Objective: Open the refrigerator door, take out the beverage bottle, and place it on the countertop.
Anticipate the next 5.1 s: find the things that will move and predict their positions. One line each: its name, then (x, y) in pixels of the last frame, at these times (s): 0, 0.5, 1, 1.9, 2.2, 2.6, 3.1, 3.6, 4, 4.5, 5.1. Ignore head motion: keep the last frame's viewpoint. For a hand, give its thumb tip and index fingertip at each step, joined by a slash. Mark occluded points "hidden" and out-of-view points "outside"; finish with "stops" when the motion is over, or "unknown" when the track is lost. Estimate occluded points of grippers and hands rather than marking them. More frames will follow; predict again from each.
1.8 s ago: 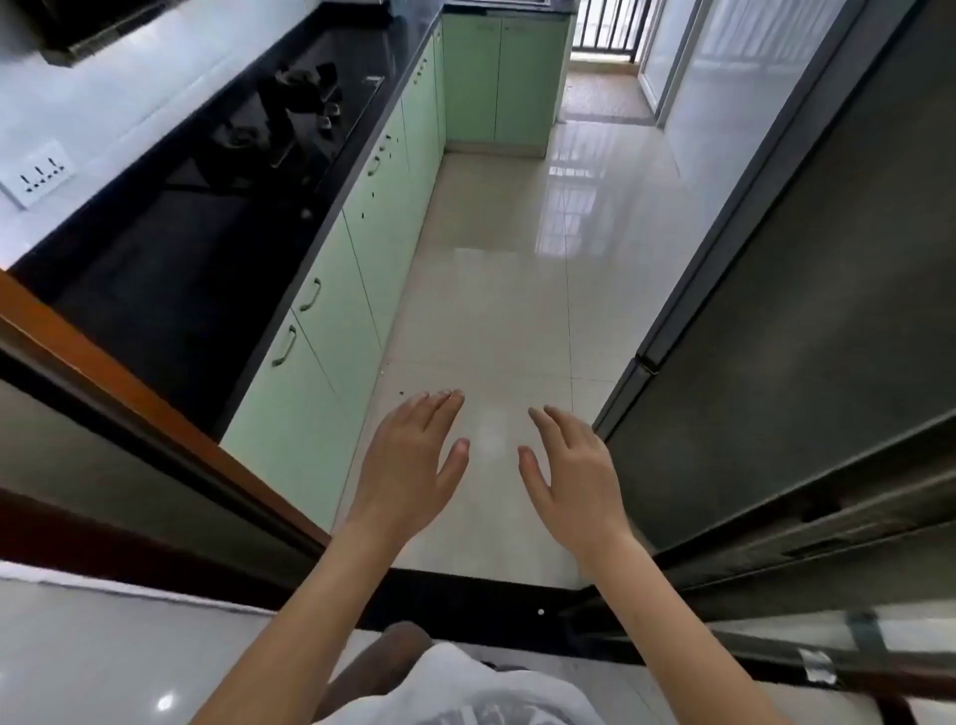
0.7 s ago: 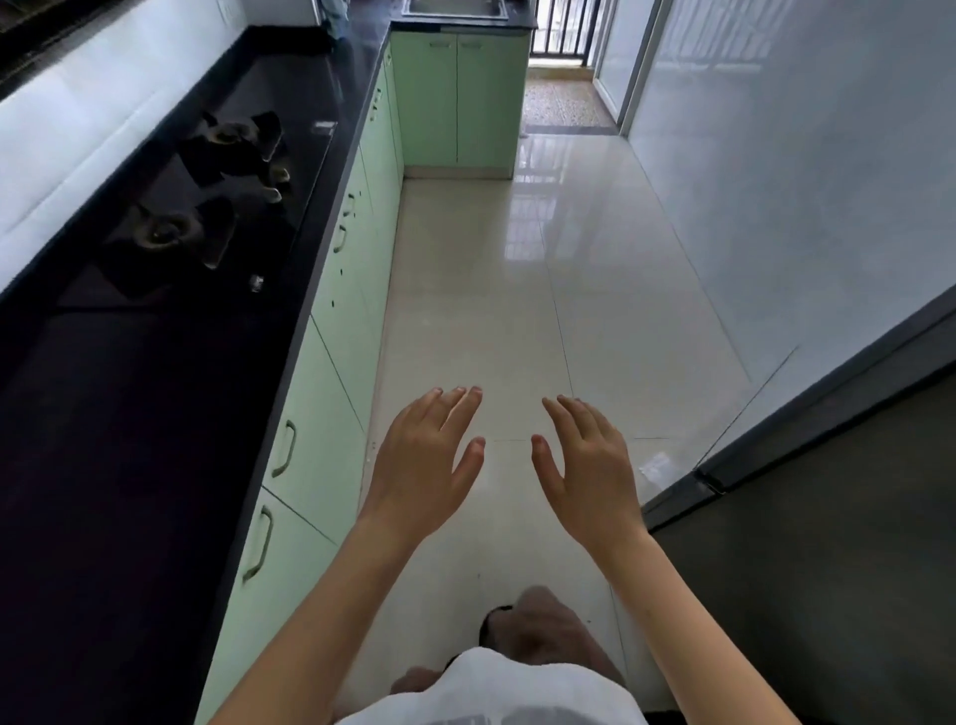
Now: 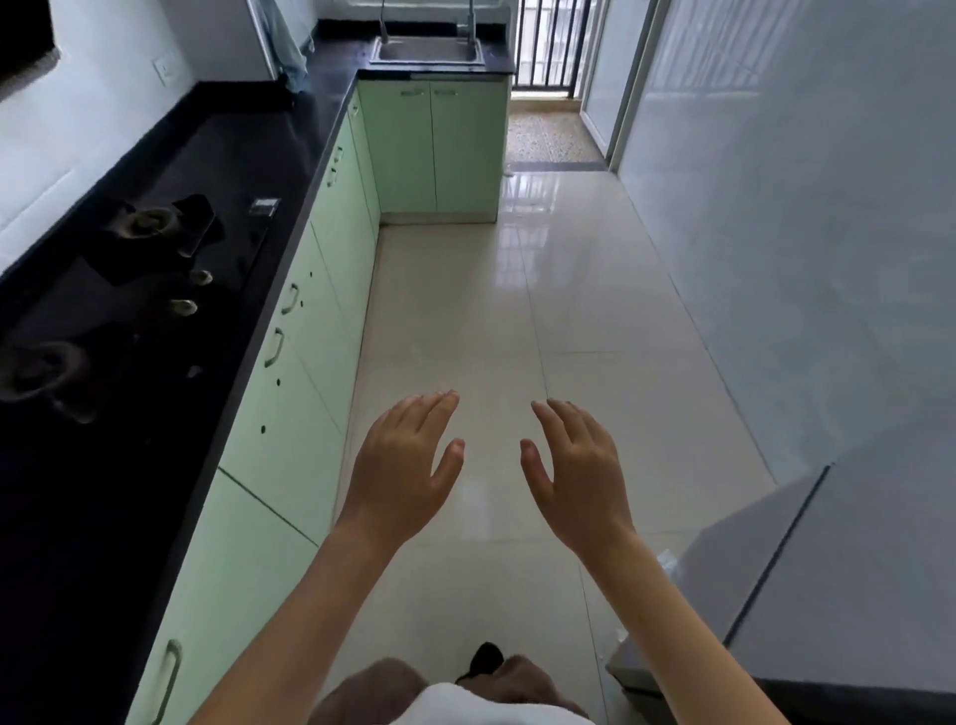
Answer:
left hand: (456, 437)/(451, 400) (501, 334)/(501, 314) (526, 192)/(532, 181) (739, 157)/(745, 158) (788, 179)/(797, 183) (853, 185)/(868, 196) (928, 184)/(947, 202) outside outside outside outside
right hand: (530, 439)/(539, 410) (551, 353)/(562, 341) (583, 218)/(598, 215) (780, 190)/(794, 198) (817, 212)/(835, 220) (869, 220)/(886, 233) (930, 212)/(944, 235) outside outside outside outside

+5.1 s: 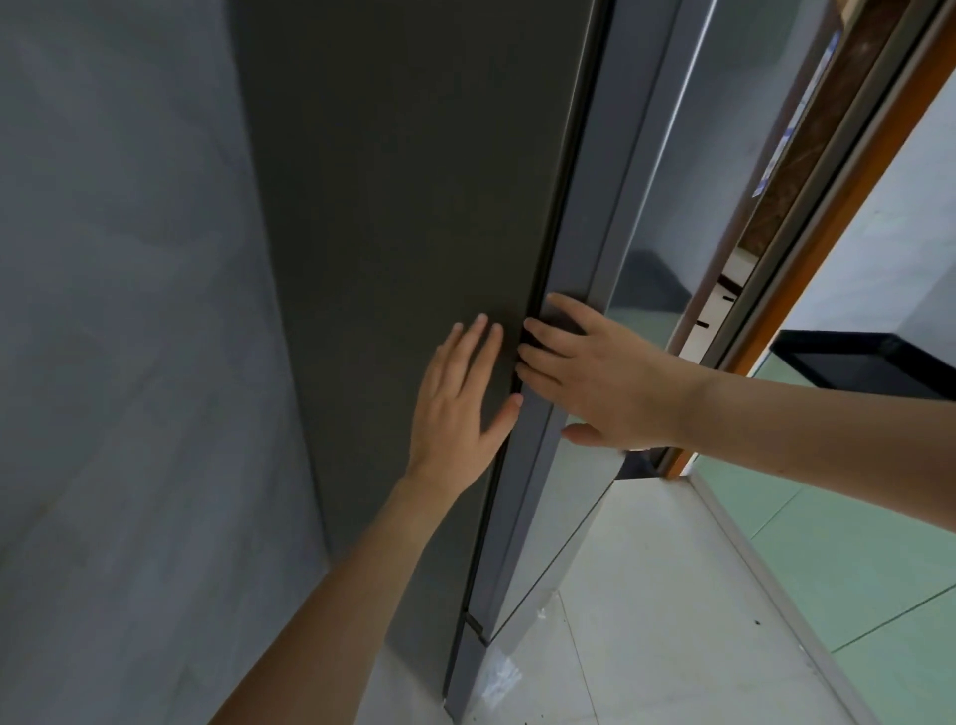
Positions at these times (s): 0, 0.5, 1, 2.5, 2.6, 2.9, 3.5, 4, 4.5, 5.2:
gray upper refrigerator door: (657, 247) (657, 247) (657, 247) (794, 316) (817, 323) (826, 331) (810, 336) (814, 352) (820, 376) (886, 393)
left hand: (515, 391)/(489, 328) (514, 379)/(494, 325) (512, 379)/(491, 323) (515, 379)/(492, 323) (516, 380)/(493, 324) (518, 380)/(495, 323) (622, 415)/(616, 372) (686, 456)/(640, 443) (697, 462)/(657, 445) (852, 496)/(792, 489)
right hand: (557, 424)/(522, 355) (562, 384)/(538, 362) (557, 405)/(526, 359) (769, 443)/(723, 426) (794, 445)/(748, 432) (818, 444)/(767, 436) (808, 440)/(758, 437) (807, 513)/(762, 449) (754, 540)/(884, 536) (843, 557)/(938, 559)

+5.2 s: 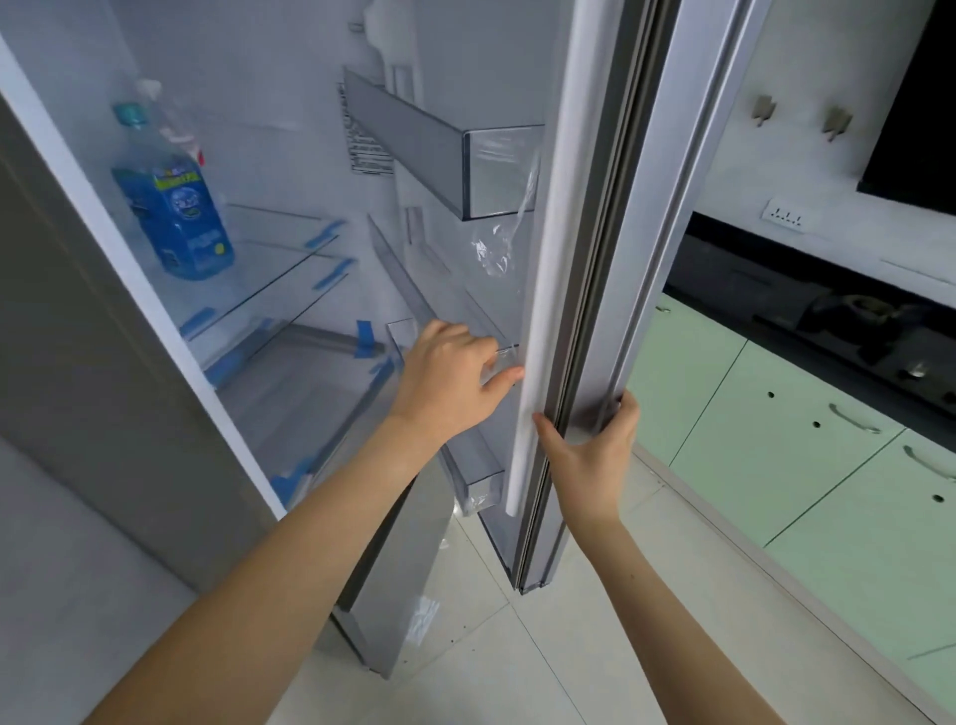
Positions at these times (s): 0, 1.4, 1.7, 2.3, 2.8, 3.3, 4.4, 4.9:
gray upper refrigerator door: (515, 262) (554, 198) (547, 195) (524, 184) (515, 176) (526, 176) (459, 204) (459, 204)
left hand: (518, 363)/(477, 375) (673, 261)/(639, 268) (675, 247)/(646, 255) (673, 217)/(645, 229) (666, 205)/(646, 215) (663, 210)/(641, 206) (505, 366)/(471, 360) (395, 339)/(354, 335)
right hand: (536, 417)/(604, 389) (684, 292)/(702, 261) (678, 275)/(693, 246) (663, 246)/(675, 222) (649, 236)/(657, 212) (662, 237)/(666, 218) (525, 345)/(502, 339) (418, 315)/(396, 306)

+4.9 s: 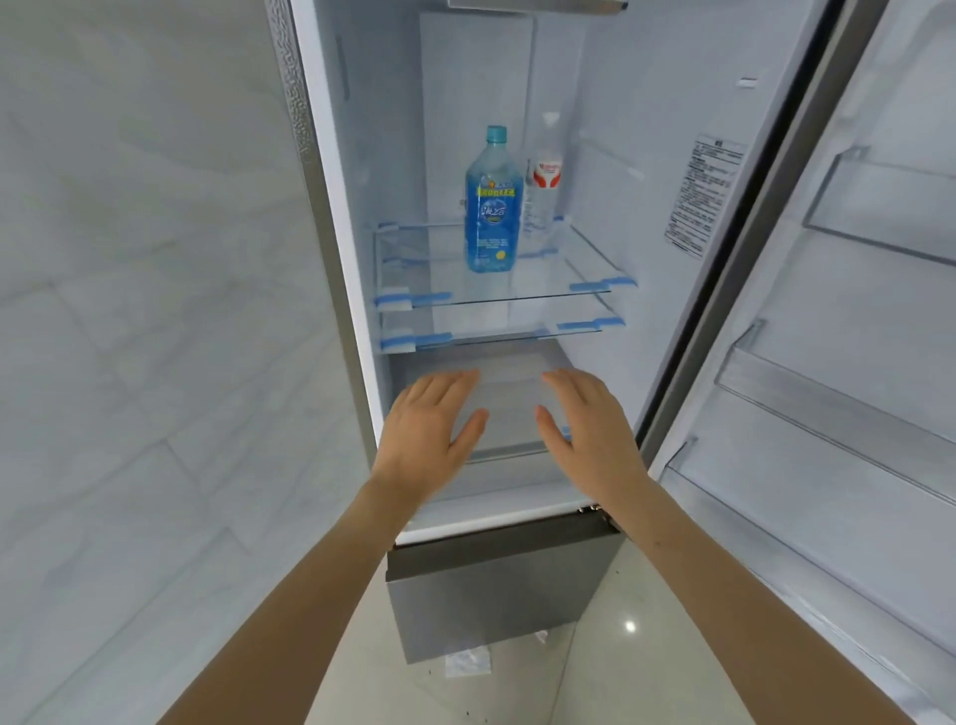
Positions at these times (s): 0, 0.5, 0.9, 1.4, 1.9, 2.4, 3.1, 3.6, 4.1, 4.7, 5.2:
blue beverage bottle: (493, 206) (493, 206) (493, 206) (493, 206) (489, 218) (491, 225) (497, 238) (489, 250) (484, 273) (508, 341) (546, 395)
left hand: (481, 409)/(470, 379) (487, 290)/(471, 266) (493, 212)/(470, 194) (490, 179)/(462, 174) (494, 184)/(481, 188) (494, 193)/(486, 194) (509, 204)/(500, 203) (494, 209)/(483, 216) (475, 225)/(467, 237) (488, 299)/(482, 311) (538, 356)/(531, 354)
right hand: (541, 405)/(545, 383) (517, 281)/(520, 261) (528, 212)/(537, 193) (509, 203)/(529, 189) (488, 210)/(492, 209) (495, 224)/(500, 214) (511, 239)/(511, 228) (499, 244)/(502, 234) (477, 270)/(485, 261) (488, 344)/(504, 330) (531, 401)/(549, 384)

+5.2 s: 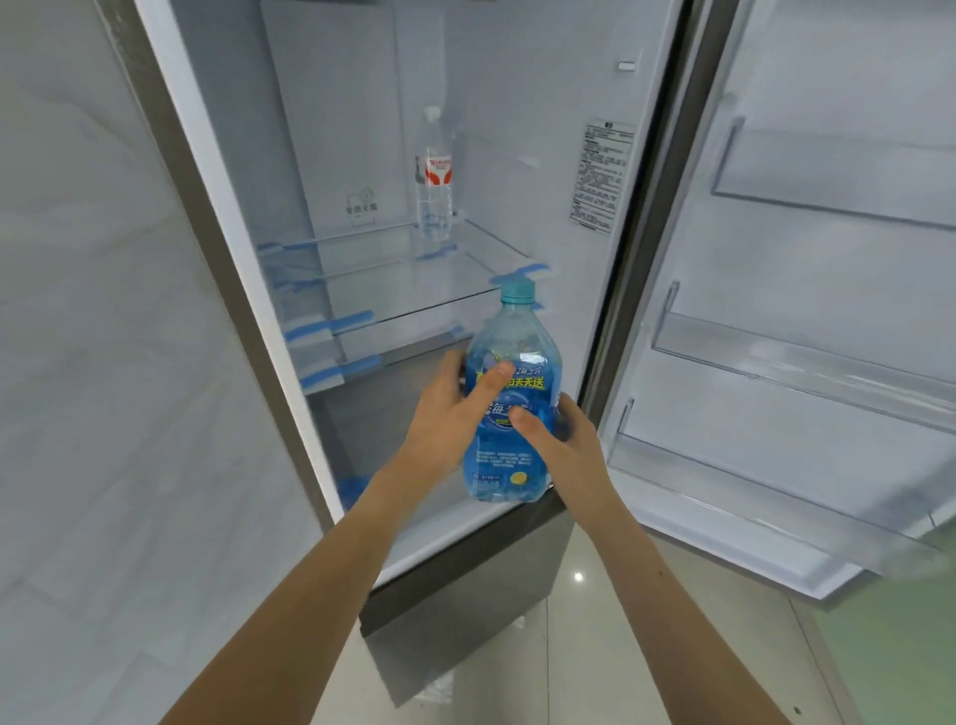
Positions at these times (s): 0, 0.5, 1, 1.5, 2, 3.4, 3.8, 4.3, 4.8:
blue beverage bottle: (511, 398) (697, 463) (929, 557) outside outside hidden hidden hidden hidden
left hand: (514, 362)/(497, 361) (738, 429)/(701, 429) outside outside outside unknown
right hand: (510, 410)/(519, 387) (716, 474)/(719, 456) outside outside outside unknown

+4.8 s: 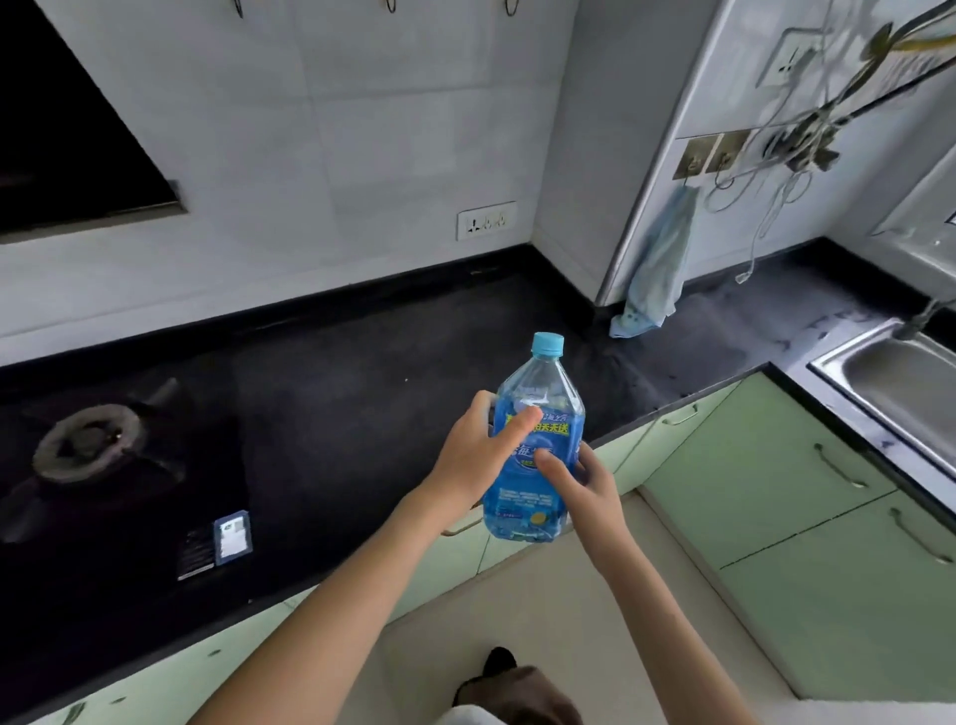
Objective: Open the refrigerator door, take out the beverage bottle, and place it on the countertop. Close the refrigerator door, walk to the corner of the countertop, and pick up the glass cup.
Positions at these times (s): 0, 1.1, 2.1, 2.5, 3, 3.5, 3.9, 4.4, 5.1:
blue beverage bottle: (533, 445) (526, 373) (493, 371) (489, 363) (489, 363) (489, 363) hidden hidden hidden
left hand: (539, 412)/(519, 416) (537, 336)/(517, 318) (518, 345)/(488, 326) (484, 293)/(486, 298) (486, 413)/(442, 397) outside unknown
right hand: (536, 452)/(537, 439) (538, 362)/(536, 336) (519, 361)/(508, 328) (537, 289)/(530, 271) (500, 372)/(468, 352) outside outside unknown

